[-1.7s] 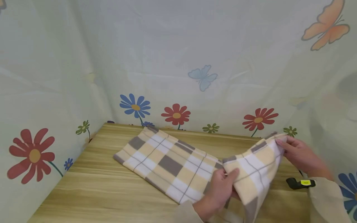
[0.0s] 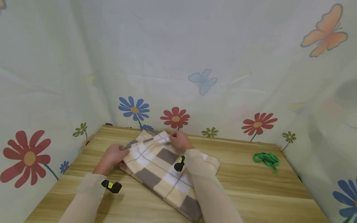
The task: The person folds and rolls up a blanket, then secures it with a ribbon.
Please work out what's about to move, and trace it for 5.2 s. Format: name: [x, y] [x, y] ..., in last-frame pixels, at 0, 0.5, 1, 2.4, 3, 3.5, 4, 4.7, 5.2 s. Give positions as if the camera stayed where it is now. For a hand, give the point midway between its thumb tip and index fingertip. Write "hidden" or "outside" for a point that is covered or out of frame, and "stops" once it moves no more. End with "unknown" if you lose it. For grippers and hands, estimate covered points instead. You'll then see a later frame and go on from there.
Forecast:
beige, gray and white plaid blanket: [166, 172] [163, 170] [163, 171] [183, 186] [183, 187] [184, 184] stops
left hand: [126, 150] [115, 151] [114, 153] [155, 155] [158, 143] [159, 139] [157, 138] [170, 162] [172, 176]
right hand: [167, 136] [160, 128] [173, 146] [208, 180] [207, 153] [206, 148] [205, 147] [192, 158] [193, 170]

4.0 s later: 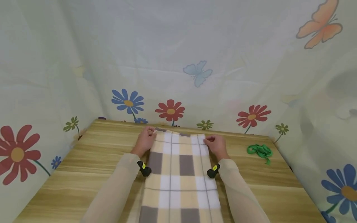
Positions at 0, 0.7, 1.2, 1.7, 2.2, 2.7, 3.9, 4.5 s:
beige, gray and white plaid blanket: [180, 177] [180, 178] [180, 177] [180, 177] [184, 174] [185, 171] [186, 166] [186, 166]
left hand: [152, 132] [165, 156] [167, 169] [166, 207] [170, 197] [171, 191] [160, 196] [155, 196]
right hand: [200, 140] [187, 151] [188, 163] [187, 202] [191, 197] [191, 189] [202, 204] [207, 202]

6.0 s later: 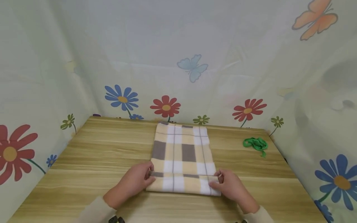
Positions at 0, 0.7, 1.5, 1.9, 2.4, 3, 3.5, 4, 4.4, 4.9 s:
left hand: [152, 174] [170, 188] [156, 179] [156, 173] [153, 165] [157, 167] [160, 171] [163, 170] [156, 169] [153, 166]
right hand: [207, 179] [190, 191] [203, 183] [203, 177] [204, 170] [200, 169] [196, 175] [192, 174] [199, 173] [201, 169]

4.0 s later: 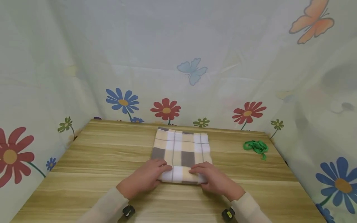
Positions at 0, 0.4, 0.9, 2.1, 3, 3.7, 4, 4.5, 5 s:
beige, gray and white plaid blanket: [181, 157] [181, 158] [181, 162] [181, 162] [181, 165] [181, 168] [181, 167] [179, 166] [176, 172]
left hand: [163, 172] [155, 171] [153, 168] [156, 161] [155, 168] [152, 154] [155, 153] [160, 164] [156, 163]
right hand: [192, 176] [199, 176] [201, 171] [197, 166] [197, 173] [199, 162] [197, 161] [188, 170] [187, 175]

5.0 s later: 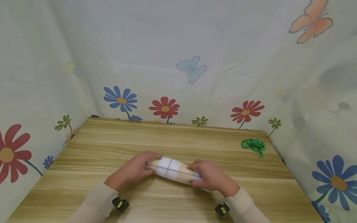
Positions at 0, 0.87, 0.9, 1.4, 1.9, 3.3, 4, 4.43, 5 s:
green ribbon: [254, 145] [254, 145] [254, 145] [254, 145] [254, 145] [254, 145] [260, 146] [260, 146] [229, 147]
left hand: [155, 162] [169, 164] [169, 164] [169, 161] [168, 157] [172, 161] [172, 163] stops
right hand: [186, 173] [178, 169] [178, 169] [177, 166] [178, 162] [216, 140] [239, 146] [238, 140] [227, 121]

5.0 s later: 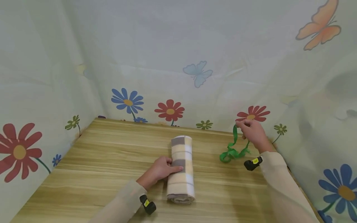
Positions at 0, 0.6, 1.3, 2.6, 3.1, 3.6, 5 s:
green ribbon: [233, 151] [227, 149] [218, 133] [190, 135] [183, 137] [178, 138] [172, 140]
left hand: [175, 167] [174, 167] [171, 160] [178, 135] [159, 135] [143, 136] [114, 137]
right hand: [232, 125] [225, 120] [216, 113] [197, 135] [204, 138] [208, 141] [225, 141]

